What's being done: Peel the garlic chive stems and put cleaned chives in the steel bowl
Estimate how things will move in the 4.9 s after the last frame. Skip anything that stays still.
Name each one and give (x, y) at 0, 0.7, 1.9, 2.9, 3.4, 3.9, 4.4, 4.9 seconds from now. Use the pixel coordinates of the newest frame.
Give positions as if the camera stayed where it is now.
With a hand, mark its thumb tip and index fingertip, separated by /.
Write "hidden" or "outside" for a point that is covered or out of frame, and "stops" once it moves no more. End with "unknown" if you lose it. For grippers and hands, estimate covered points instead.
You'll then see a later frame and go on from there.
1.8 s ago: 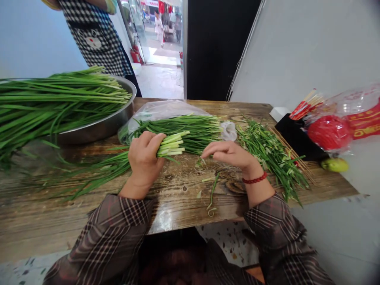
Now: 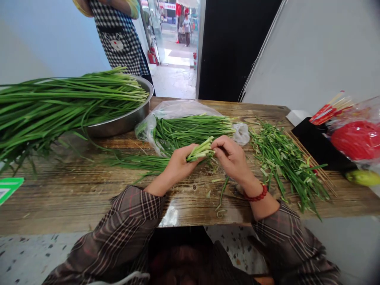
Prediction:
bunch of garlic chives: (167, 164) (165, 163) (166, 162) (159, 159) (151, 154) (152, 159) (163, 160) (165, 161)
left hand: (204, 155)/(203, 155) (201, 153)/(198, 156) (199, 154)/(196, 160) (189, 152)/(192, 147) (179, 146)/(181, 138) (183, 138)/(182, 139) (199, 150)/(195, 155) (198, 152)/(192, 157)
right hand: (215, 148)/(211, 151) (229, 140)/(227, 133) (232, 136)/(230, 136) (242, 127)/(237, 133) (226, 150)/(226, 150) (229, 141)/(229, 139) (212, 149)/(213, 147) (217, 141)/(220, 139)

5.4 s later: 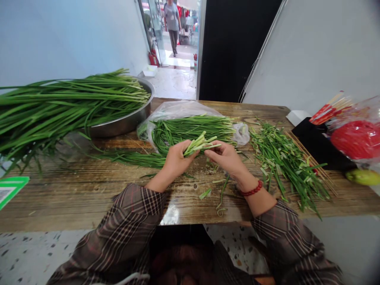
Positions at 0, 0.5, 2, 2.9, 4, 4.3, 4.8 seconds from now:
left hand: (198, 150)/(194, 154) (191, 142)/(190, 140) (191, 159)/(196, 156) (188, 141)/(186, 144) (200, 154)/(200, 155) (197, 151)/(196, 154) (200, 155)/(201, 154)
right hand: (204, 152)/(206, 151) (224, 141)/(224, 142) (214, 149)/(213, 148) (225, 155)/(226, 157) (215, 144)/(215, 144) (238, 130)/(233, 131) (210, 150)/(210, 154)

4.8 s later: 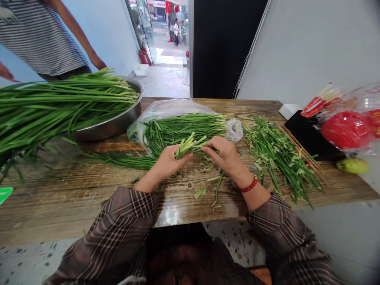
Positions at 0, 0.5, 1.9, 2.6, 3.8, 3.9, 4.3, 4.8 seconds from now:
left hand: (193, 155)/(194, 154) (186, 146)/(186, 149) (191, 151)/(191, 151) (187, 146)/(184, 143) (194, 156)/(191, 158) (193, 154)/(191, 156) (192, 151)/(191, 152) (192, 153)/(190, 156)
right hand: (202, 149)/(203, 152) (236, 124)/(230, 136) (226, 128)/(224, 133) (224, 143)/(223, 146) (205, 154)/(202, 141) (206, 153)/(202, 141) (223, 142)/(218, 144) (211, 149)/(211, 151)

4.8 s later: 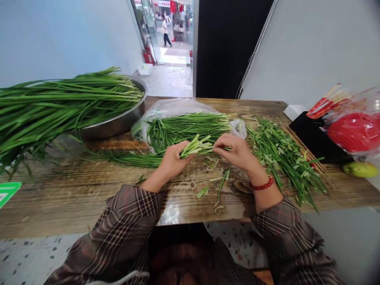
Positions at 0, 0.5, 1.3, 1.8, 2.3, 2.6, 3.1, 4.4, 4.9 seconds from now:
bunch of garlic chives: (163, 161) (162, 160) (164, 161) (165, 162) (167, 162) (164, 162) (260, 104) (300, 91) (330, 63)
left hand: (196, 153)/(193, 155) (194, 153)/(191, 157) (193, 157)/(199, 152) (192, 164)/(202, 154) (195, 156)/(199, 144) (192, 154)/(192, 133) (163, 141)/(170, 135) (169, 131)/(172, 129) (130, 125)/(134, 140)
right hand: (214, 149)/(214, 151) (225, 131)/(225, 142) (212, 146)/(213, 152) (208, 172)/(196, 134) (185, 173)/(189, 140) (186, 141)/(181, 140) outside unknown

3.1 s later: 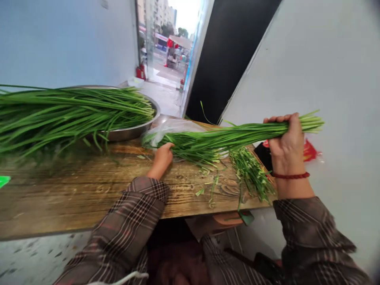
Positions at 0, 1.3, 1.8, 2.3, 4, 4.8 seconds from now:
bunch of garlic chives: (243, 135) (286, 144) (300, 135) (297, 138) (285, 137) (288, 136)
left hand: (170, 151)/(175, 146) (200, 141)/(199, 141) (168, 134)/(166, 145) (167, 132)/(174, 129) (205, 163)/(200, 169) (204, 161)/(198, 167)
right hand: (300, 112)/(291, 121) (315, 112)/(306, 122) (319, 110)/(316, 119) (317, 108)/(320, 119) (306, 111)/(306, 121) (307, 115)/(309, 123)

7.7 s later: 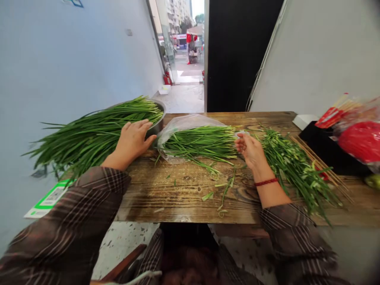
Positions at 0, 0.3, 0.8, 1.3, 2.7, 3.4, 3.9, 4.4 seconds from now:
single garlic chive stalk: (197, 162) (197, 162) (206, 165) (202, 157) (201, 158) (202, 160) (201, 155) (203, 158)
left hand: (156, 135)/(155, 124) (192, 153)/(194, 149) (207, 167)/(208, 168) (206, 160)/(206, 161) (206, 160)/(206, 162) (210, 163)/(210, 165) (205, 158)/(207, 159) (208, 161)/(209, 161)
right hand: (246, 135)/(242, 137) (243, 136)/(239, 139) (230, 142)/(228, 146) (217, 156)/(216, 154) (225, 166)/(225, 168) (213, 161)/(216, 164) (226, 151)/(227, 158) (217, 158)/(220, 161)

